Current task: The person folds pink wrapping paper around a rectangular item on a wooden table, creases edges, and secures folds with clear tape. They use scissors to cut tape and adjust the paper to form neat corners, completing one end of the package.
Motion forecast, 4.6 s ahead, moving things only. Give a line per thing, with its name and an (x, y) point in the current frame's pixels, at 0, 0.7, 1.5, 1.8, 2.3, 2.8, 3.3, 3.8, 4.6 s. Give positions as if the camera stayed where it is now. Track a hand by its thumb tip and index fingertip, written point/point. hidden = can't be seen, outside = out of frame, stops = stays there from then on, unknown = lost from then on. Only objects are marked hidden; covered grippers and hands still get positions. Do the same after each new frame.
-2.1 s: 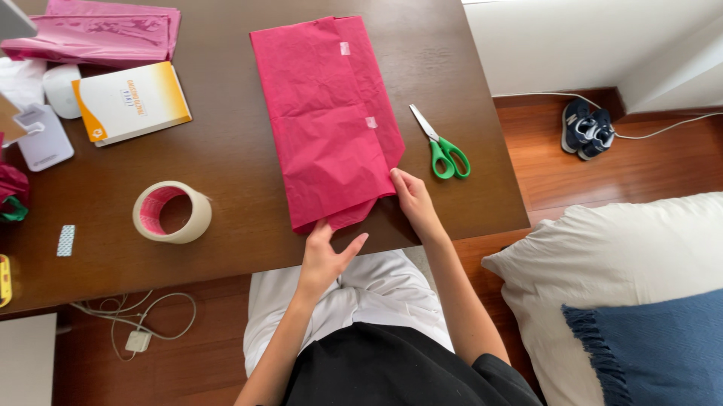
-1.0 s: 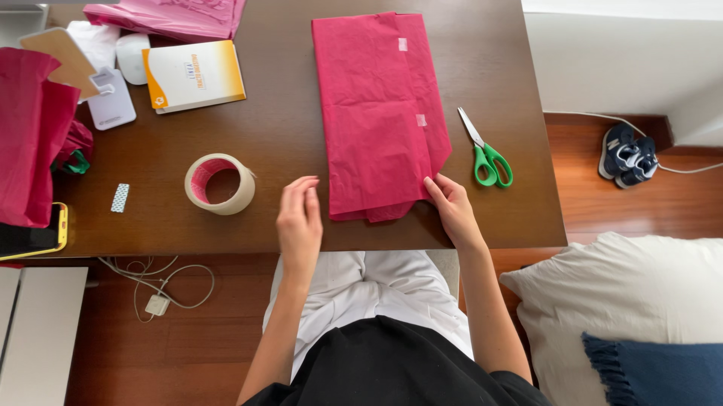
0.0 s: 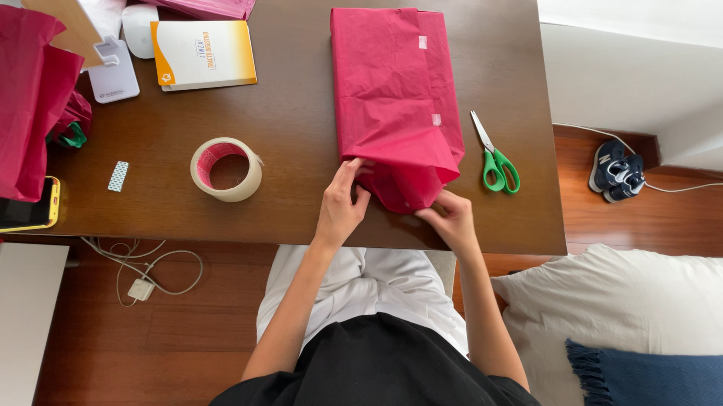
pink paper-wrapped package: (395, 104) (394, 103) (394, 103) (402, 105) (400, 100) (397, 106) (397, 100) (391, 102) (384, 94)
left hand: (361, 186)/(363, 157) (353, 191)/(369, 162) (353, 188)/(362, 160) (350, 187)/(364, 167) (361, 171)/(366, 173) (365, 171)/(370, 165) (346, 161)/(371, 161) (370, 162)/(375, 177) (371, 165)/(373, 165)
right hand: (420, 209)/(421, 200) (378, 208)/(389, 203) (367, 199)/(373, 178) (369, 198)/(382, 176) (373, 224)/(377, 222) (396, 216)/(398, 180) (408, 190)/(398, 175) (393, 212)/(391, 201) (417, 181)/(413, 168)

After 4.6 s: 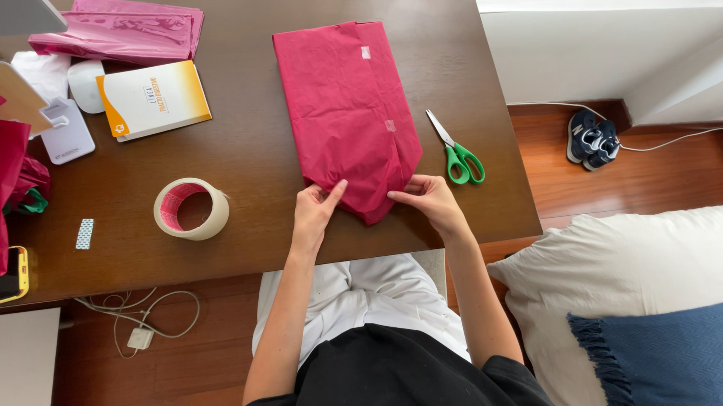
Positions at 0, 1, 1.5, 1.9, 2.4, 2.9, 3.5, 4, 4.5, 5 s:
left hand: (344, 185)/(347, 185) (361, 202)/(350, 200) (357, 190)/(348, 202) (360, 201)/(355, 210) (355, 195)/(362, 197) (357, 202)/(355, 198) (356, 201)/(348, 195) (353, 202)/(349, 199) (354, 198)/(348, 192) (344, 189)/(333, 187)
right hand: (391, 196)/(386, 183) (397, 194)/(393, 187) (405, 188)/(404, 191) (405, 194)/(404, 189) (404, 191)/(399, 193) (400, 196)/(394, 196) (391, 202)/(389, 187) (392, 187)/(390, 179) (391, 199)/(390, 176) (392, 181)/(399, 180)

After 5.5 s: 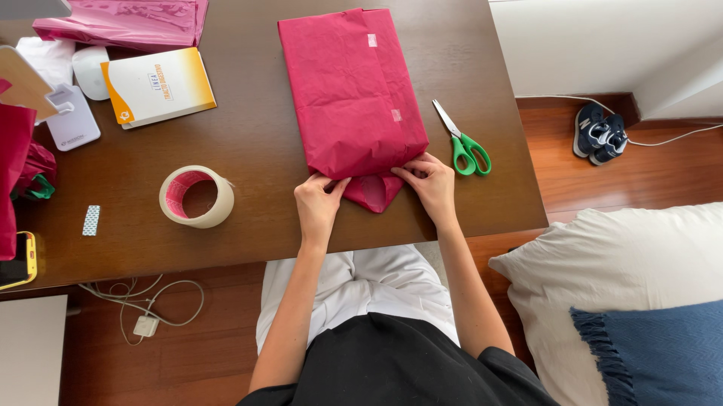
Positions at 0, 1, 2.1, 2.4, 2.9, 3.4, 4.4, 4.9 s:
left hand: (349, 177)/(339, 175) (314, 168)/(312, 167) (345, 173)/(331, 192) (342, 173)/(327, 193) (386, 176)/(387, 162) (372, 173)/(377, 163) (330, 179)/(325, 178) (342, 177)/(345, 179)

